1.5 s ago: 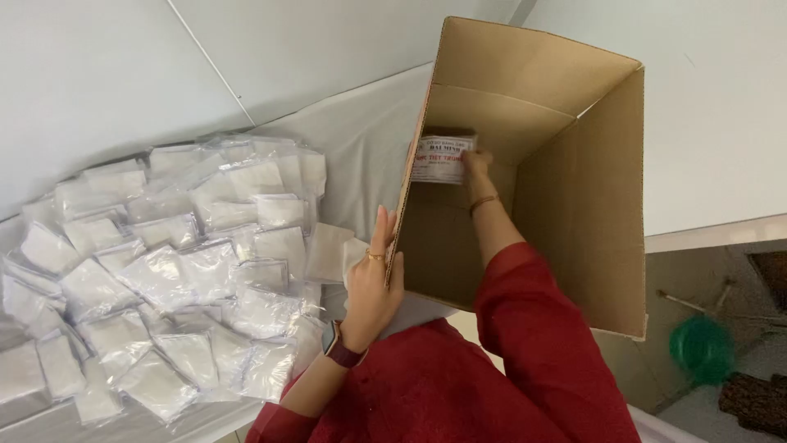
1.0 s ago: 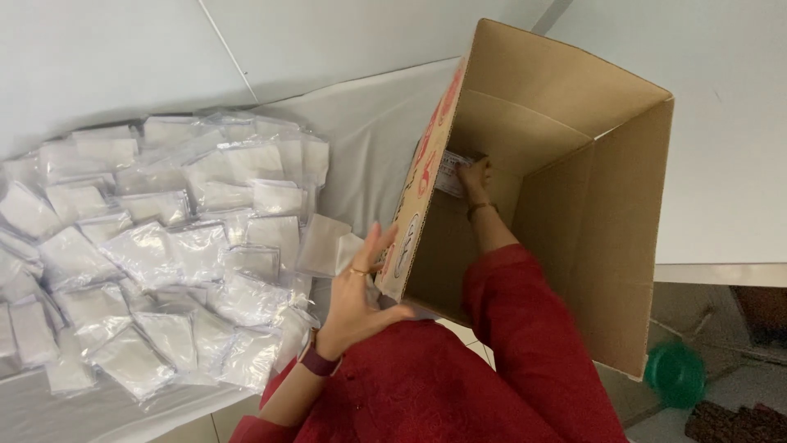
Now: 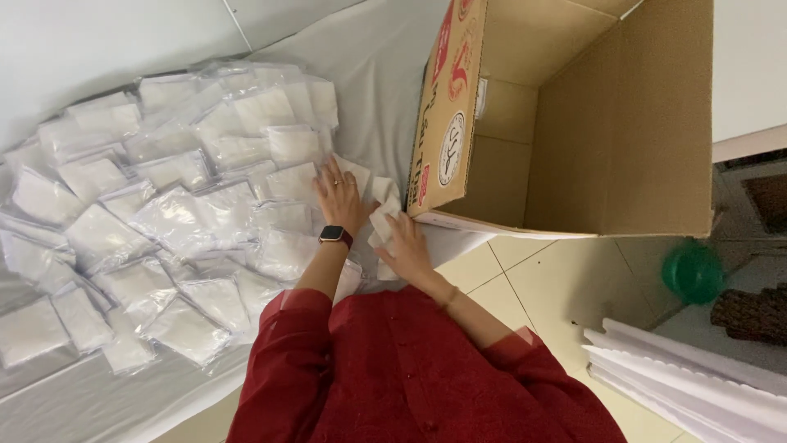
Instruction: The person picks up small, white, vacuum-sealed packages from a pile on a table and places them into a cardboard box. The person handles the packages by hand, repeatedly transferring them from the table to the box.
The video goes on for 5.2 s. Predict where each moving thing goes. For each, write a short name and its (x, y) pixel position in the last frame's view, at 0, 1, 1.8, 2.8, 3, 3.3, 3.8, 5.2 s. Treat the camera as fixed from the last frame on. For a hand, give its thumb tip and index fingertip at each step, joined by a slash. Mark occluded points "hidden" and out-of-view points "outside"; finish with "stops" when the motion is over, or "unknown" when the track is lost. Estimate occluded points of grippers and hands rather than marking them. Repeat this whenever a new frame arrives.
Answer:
white wiping cloth: (385, 224) (377, 195) (368, 219) (395, 274) (373, 293) (358, 265) (309, 257) (291, 307)
white sealed gauze packet: (352, 180) (358, 203) (327, 237) (331, 257) (348, 256) (645, 124) (506, 101) hidden
left hand: (375, 204)/(346, 170) (351, 216)/(366, 196) (293, 250)/(322, 222) (341, 262)/(335, 251) (360, 272)/(352, 256) (327, 248)/(326, 244) (280, 241)/(279, 239) (283, 329)/(272, 297)
right hand: (377, 246)/(385, 216) (370, 260)/(366, 228) (365, 194)/(352, 179) (389, 299)/(392, 260) (403, 283)/(402, 270) (646, 178)/(669, 183) (534, 96)/(552, 77) (362, 334)/(345, 307)

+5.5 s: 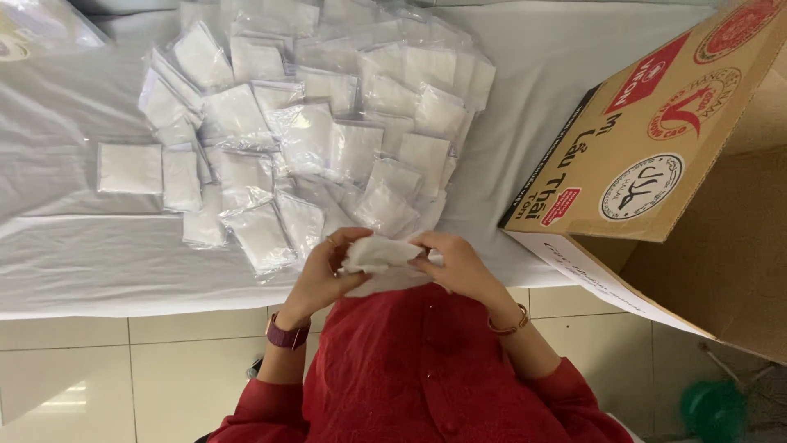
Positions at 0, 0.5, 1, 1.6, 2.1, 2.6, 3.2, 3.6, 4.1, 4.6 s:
white wiping cloth: (384, 261) (383, 268) (408, 250) (415, 227) (418, 182) (408, 211) (458, 191) (456, 219) (449, 283) (407, 243)
white sealed gauze packet: (301, 223) (301, 223) (297, 218) (310, 207) (422, 228) (382, 197) (405, 199) (421, 200) (460, 243) outside
left hand: (369, 276)/(373, 236) (338, 241)/(339, 263) (299, 202)/(282, 195) (296, 212)/(310, 203) (409, 223)/(428, 197) (395, 218)/(398, 202) (390, 215)/(415, 198) (412, 199)/(415, 176) (433, 248)/(435, 235) (411, 238)/(407, 227)
right hand: (410, 268)/(407, 244) (435, 273)/(428, 267) (397, 229)/(382, 230) (372, 237)/(363, 212) (456, 175)/(427, 161) (424, 231)/(412, 203) (438, 263)/(424, 190) (444, 237)/(450, 199) (509, 257)/(529, 222) outside

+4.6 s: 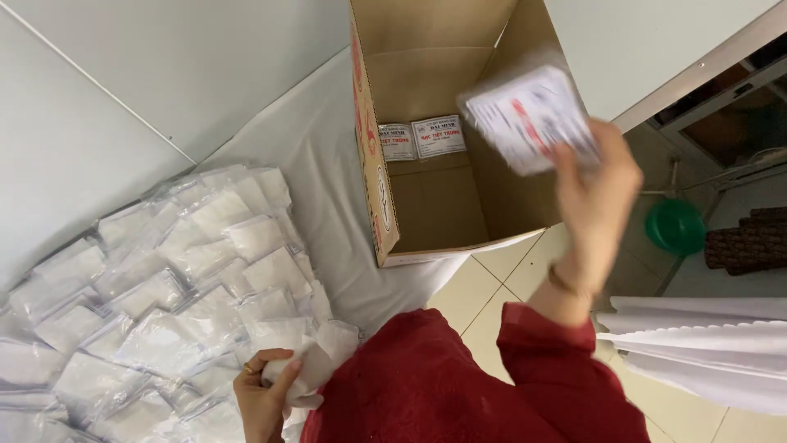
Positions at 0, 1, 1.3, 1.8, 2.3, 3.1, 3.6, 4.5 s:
white wiping cloth: (301, 372) (302, 361) (305, 371) (281, 383) (272, 306) (258, 333) (256, 344) (257, 365)
white sealed gauze packet: (529, 118) hidden hidden hidden hidden hidden hidden (406, 171)
white sealed gauze packet: (338, 341) (338, 341) (338, 341) (295, 321) (309, 313) (299, 294) (307, 329) (471, 144)
left hand: (300, 365)/(292, 358) (334, 369)/(301, 358) (314, 372)/(304, 368) (263, 380)/(245, 362) (289, 324)/(251, 304) (304, 344)/(281, 320) (266, 335)/(271, 308) (255, 349)/(234, 343)
right hand: (551, 145)/(564, 126) (455, 243)/(439, 228) (370, 353)/(352, 344) (324, 304)/(307, 304) (314, 326)/(297, 308) (308, 299)/(280, 290) (319, 301)/(304, 298) (489, 139)/(499, 121)

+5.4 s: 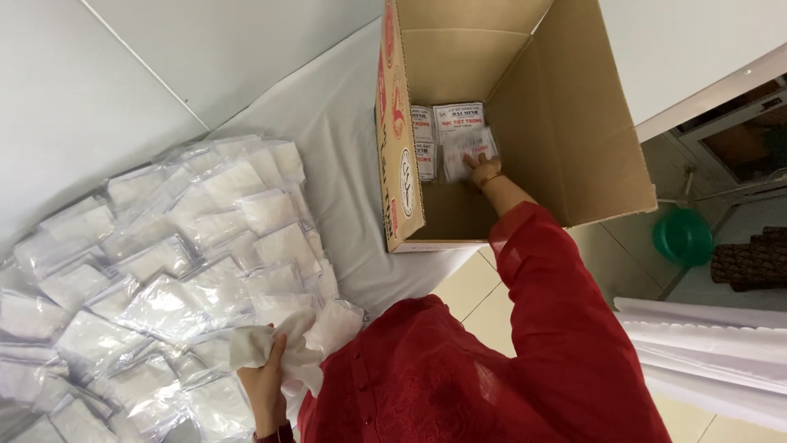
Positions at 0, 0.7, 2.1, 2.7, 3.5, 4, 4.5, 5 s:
white wiping cloth: (277, 351) (328, 326) (307, 323) (271, 335) (288, 368) (283, 355) (244, 375) (274, 325)
white sealed gauze packet: (469, 154) (470, 152) (463, 174) stops
white sealed gauze packet: (334, 326) (334, 326) (349, 292) (337, 302) (338, 324) (501, 125) (456, 197) hidden
left hand: (282, 338)/(266, 329) (334, 342)/(316, 326) (306, 345)/(287, 322) (320, 339)/(270, 300) (337, 342)/(331, 333) (297, 343)/(286, 334) (256, 363)/(235, 357) (294, 321)/(258, 314)
right hand: (468, 180)/(461, 163) (466, 178)/(452, 161) (339, 295)/(314, 289) (337, 308)/(313, 306) (359, 323)/(353, 317) (531, 132)/(538, 129) (443, 168)/(444, 158) (479, 225)/(466, 218)

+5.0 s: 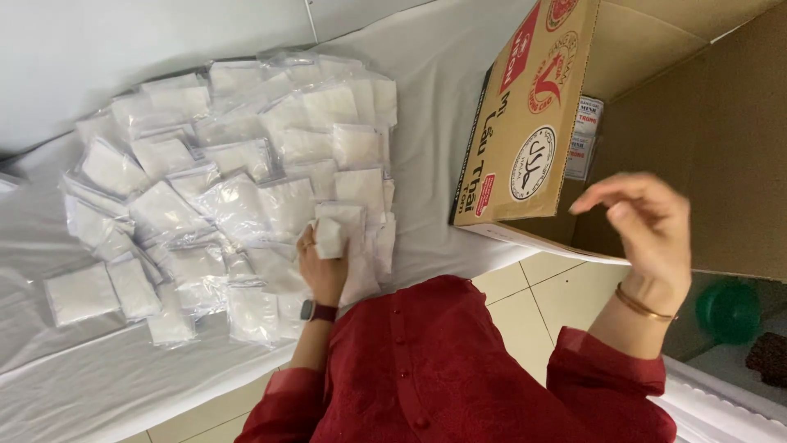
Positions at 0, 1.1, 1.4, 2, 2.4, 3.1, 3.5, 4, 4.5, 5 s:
white wiping cloth: (327, 239) (300, 237) (347, 238) (356, 248) (372, 266) (337, 256) (317, 253) (278, 266) (272, 277) (259, 274)
white sealed gauze packet: (342, 225) (378, 220) (407, 215) (393, 234) (376, 223) outside (569, 174) (571, 189) stops
left hand: (346, 242)/(316, 223) (319, 242)/(311, 230) (414, 263)/(403, 213) (386, 246)/(374, 211) (386, 262)/(381, 251) (352, 256)/(346, 252) (322, 250)/(316, 245) (276, 260)/(275, 262) (210, 289)/(234, 250) (237, 291)/(243, 268)
right hand: (607, 207)/(593, 195) (402, 204)/(395, 200) (396, 228)/(378, 209) (392, 226)/(370, 220) (399, 214)/(385, 214) (767, 157)/(779, 167) (570, 152)/(562, 146) (577, 134)/(584, 112) (414, 287)/(398, 272) (366, 228)/(368, 218)

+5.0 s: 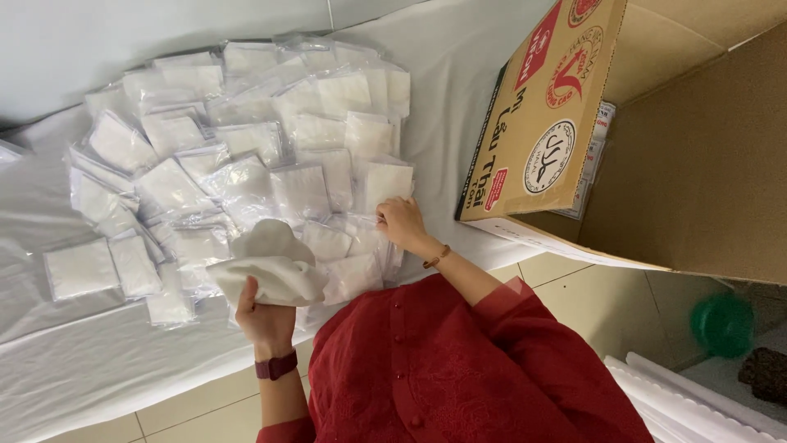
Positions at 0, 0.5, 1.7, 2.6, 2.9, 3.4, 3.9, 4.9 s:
white wiping cloth: (271, 265) (340, 284) (380, 227) (361, 265) (362, 264) (366, 267) (328, 257) (310, 258)
white sealed gauze packet: (366, 234) (344, 232) (396, 173) (418, 291) (427, 279) (648, 264) (526, 211) hidden
left hand: (248, 281)/(254, 258) (306, 242)/(333, 224) (420, 252)/(414, 214) (403, 290)/(397, 268) (410, 288)/(398, 272) (397, 285)/(381, 280) (351, 264)/(333, 252) (285, 255)/(299, 239)
right hand: (377, 226)/(380, 216) (373, 284)/(374, 270) (425, 195)/(394, 186) (429, 274)/(413, 223) (451, 266)/(458, 254) (703, 284)/(704, 275) (531, 194)/(530, 190) (386, 249)/(404, 199)

